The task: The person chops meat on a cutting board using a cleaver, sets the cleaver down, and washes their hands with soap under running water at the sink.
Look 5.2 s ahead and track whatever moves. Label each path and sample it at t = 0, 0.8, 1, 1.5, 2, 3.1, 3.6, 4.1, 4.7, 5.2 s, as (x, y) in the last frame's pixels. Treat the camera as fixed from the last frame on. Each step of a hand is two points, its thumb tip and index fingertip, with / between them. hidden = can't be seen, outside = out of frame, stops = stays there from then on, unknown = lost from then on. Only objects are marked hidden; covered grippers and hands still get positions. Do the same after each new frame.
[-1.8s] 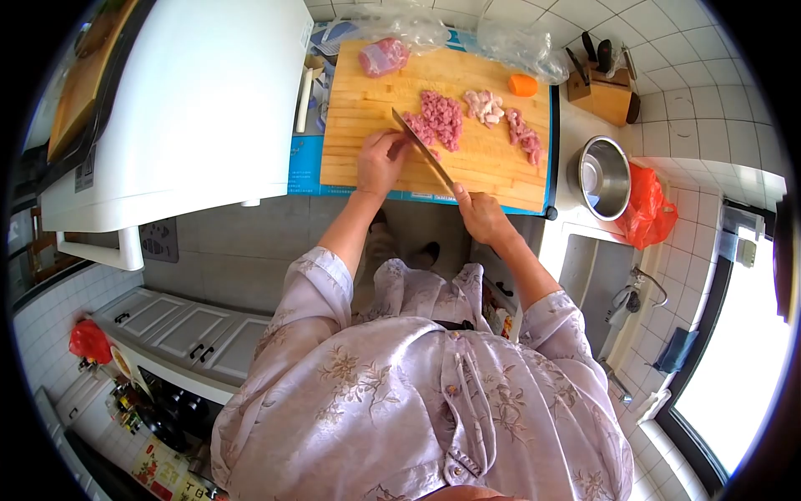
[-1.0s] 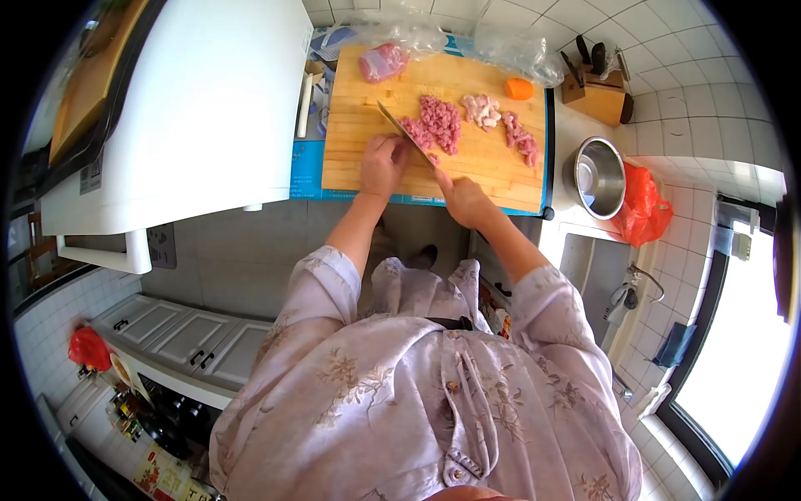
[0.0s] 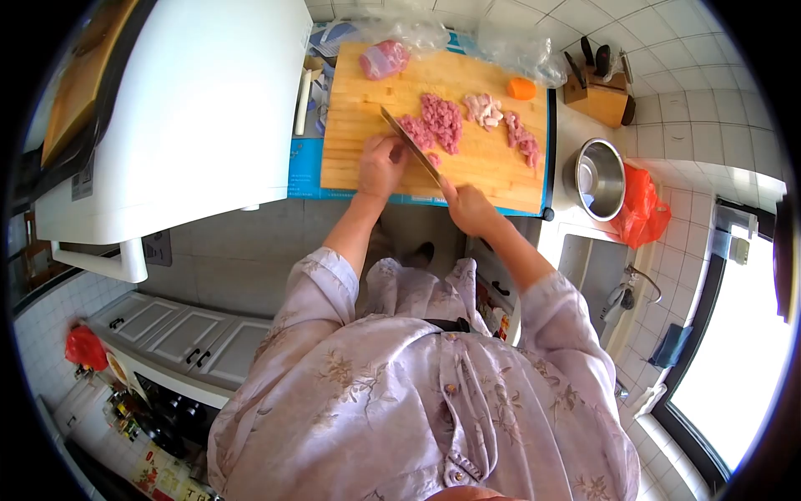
steel cleaver with black handle: (417, 152) (428, 164) (427, 165) (392, 130) (429, 166) (431, 160) (420, 167) (383, 134) (429, 155) (424, 161)
right hand: (446, 183)/(449, 190) (458, 196)/(467, 221) (456, 195)/(466, 218) (416, 168)/(430, 181) (458, 196)/(466, 222) (457, 189)/(466, 213) (452, 194)/(461, 216) (423, 185)/(417, 163) (453, 182)/(461, 211) (454, 192)/(460, 210)

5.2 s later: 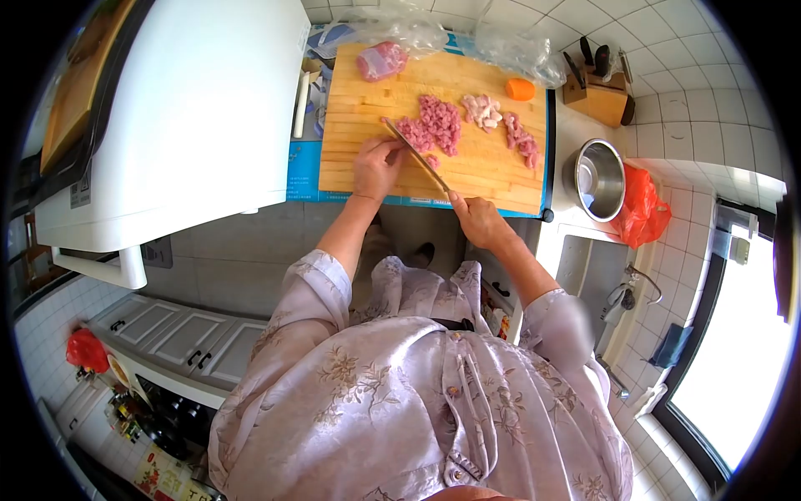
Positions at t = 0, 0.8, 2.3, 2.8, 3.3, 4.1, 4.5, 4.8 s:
steel cleaver with black handle: (423, 163) (435, 164) (432, 167) (421, 168) (385, 133) (417, 171) (390, 142) (427, 166)
right hand: (452, 194)/(459, 212) (462, 196)/(473, 224) (460, 198)/(469, 223) (450, 198)/(462, 220) (414, 171)/(427, 183) (447, 201)/(456, 219) (425, 189)/(422, 170) (455, 200)/(466, 226)

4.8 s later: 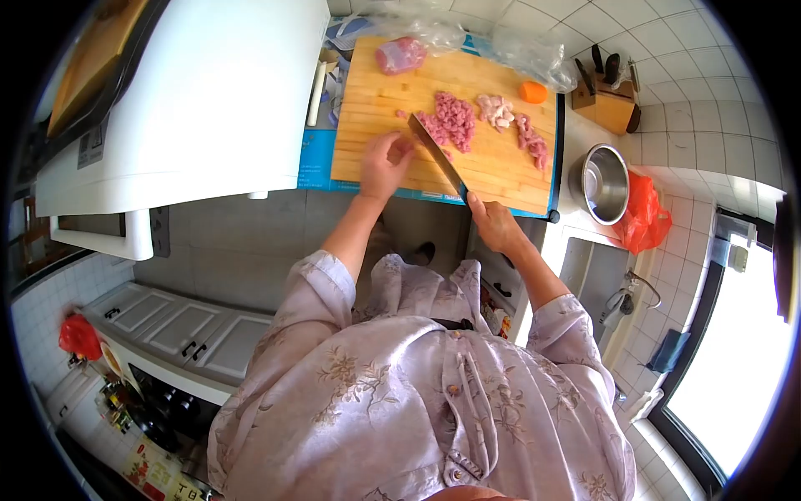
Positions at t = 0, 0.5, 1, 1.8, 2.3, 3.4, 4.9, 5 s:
steel cleaver with black handle: (442, 160) (430, 168) (395, 129) (429, 165) (408, 144) (419, 159) (432, 158) (432, 157)
right hand: (469, 194)/(477, 221) (460, 197)/(468, 217) (433, 180)/(428, 160) (459, 194)/(472, 219) (434, 181)/(447, 192) (446, 191)/(455, 209) (459, 183)/(467, 211) (458, 183)/(468, 215)

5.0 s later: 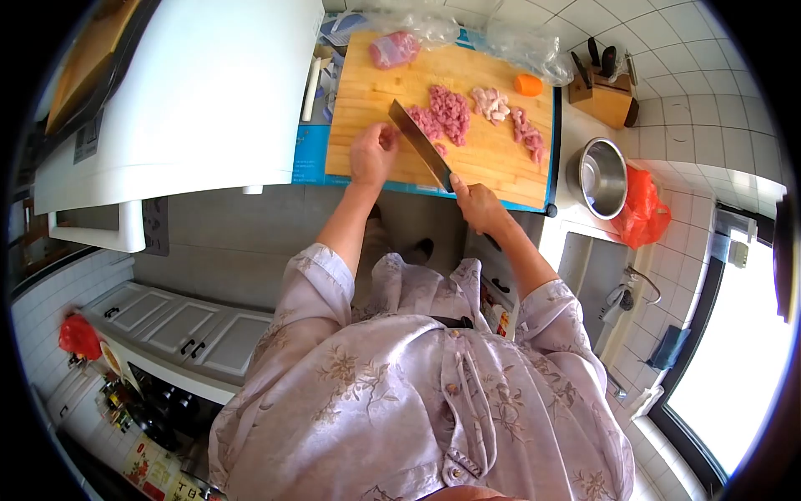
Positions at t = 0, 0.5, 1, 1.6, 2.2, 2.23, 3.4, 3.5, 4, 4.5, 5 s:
steel cleaver with black handle: (425, 150) (404, 123) (415, 130) (414, 134) (414, 145) (413, 145) (420, 147) (417, 148) (413, 151) (411, 151) (402, 144)
right hand: (453, 175)/(463, 208) (425, 148)/(441, 176) (437, 156)/(448, 189) (440, 158)/(448, 194) (439, 175)/(449, 206) (439, 175)/(449, 206) (446, 179)/(455, 208) (445, 180)/(455, 208) (439, 183)/(449, 209) (437, 182)/(444, 214) (420, 177)/(430, 210)

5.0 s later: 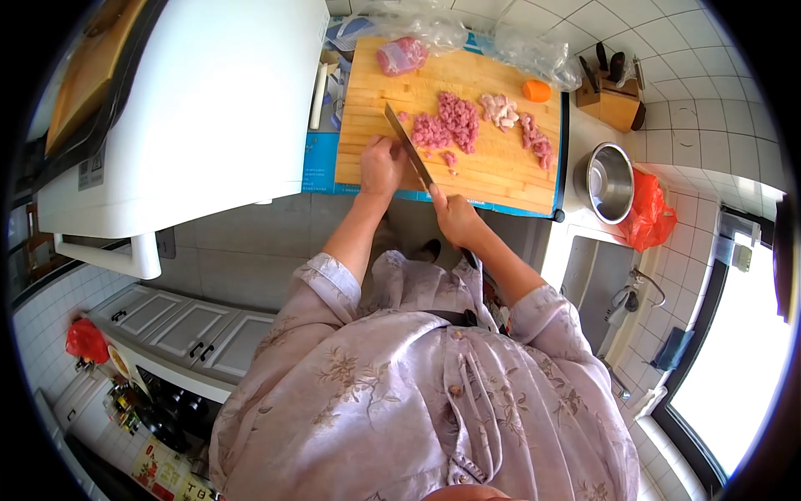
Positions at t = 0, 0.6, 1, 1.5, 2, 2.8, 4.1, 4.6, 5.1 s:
steel cleaver with black handle: (412, 153) (433, 151) (423, 150) (422, 151) (410, 135) (436, 159) (435, 151) (429, 152) (437, 138)
small slab of raw meat: (396, 152) (393, 148) (398, 152) (406, 154) (397, 143) (395, 138) (400, 133) stops
left hand: (401, 149)/(399, 147) (400, 145)/(397, 145) (405, 149)/(401, 148) (416, 152)/(409, 151) (406, 142)/(399, 143) (402, 136)/(396, 137) (410, 130)/(405, 133) stops
right hand: (431, 186)/(440, 219) (454, 184)/(460, 214) (449, 187)/(458, 210) (447, 185)/(454, 206) (424, 175)/(438, 187) (459, 200)/(463, 206) (459, 189)/(457, 205) (452, 190)/(455, 200) (454, 172)/(464, 183)

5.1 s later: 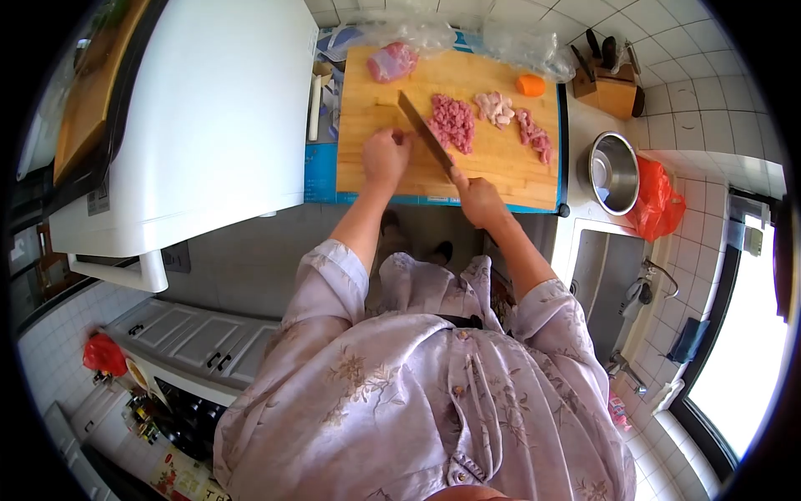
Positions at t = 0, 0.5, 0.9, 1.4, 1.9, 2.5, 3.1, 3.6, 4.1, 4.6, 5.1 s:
steel cleaver with black handle: (432, 140) (455, 139) (477, 125) (486, 117) (483, 125) (476, 151) (466, 170) (461, 174) (473, 173) (483, 124) (470, 123)
left hand: (405, 136)/(401, 137) (422, 137)/(420, 137) (430, 141)/(437, 124) (440, 162)/(456, 133) (445, 148)/(442, 122) (406, 122)/(402, 116) (440, 123)/(434, 107) (462, 154)/(461, 135) (417, 109)/(419, 103) (408, 122)/(408, 113) (400, 125)/(401, 118)
right hand: (450, 174)/(462, 183) (477, 167)/(481, 202) (498, 152)/(488, 188) (508, 142)/(490, 175) (507, 153)/(494, 189) (489, 184)/(505, 197) (495, 204)/(521, 201) (488, 206)/(514, 200) (501, 211)/(523, 209) (499, 157)/(506, 182) (484, 155)/(500, 160)

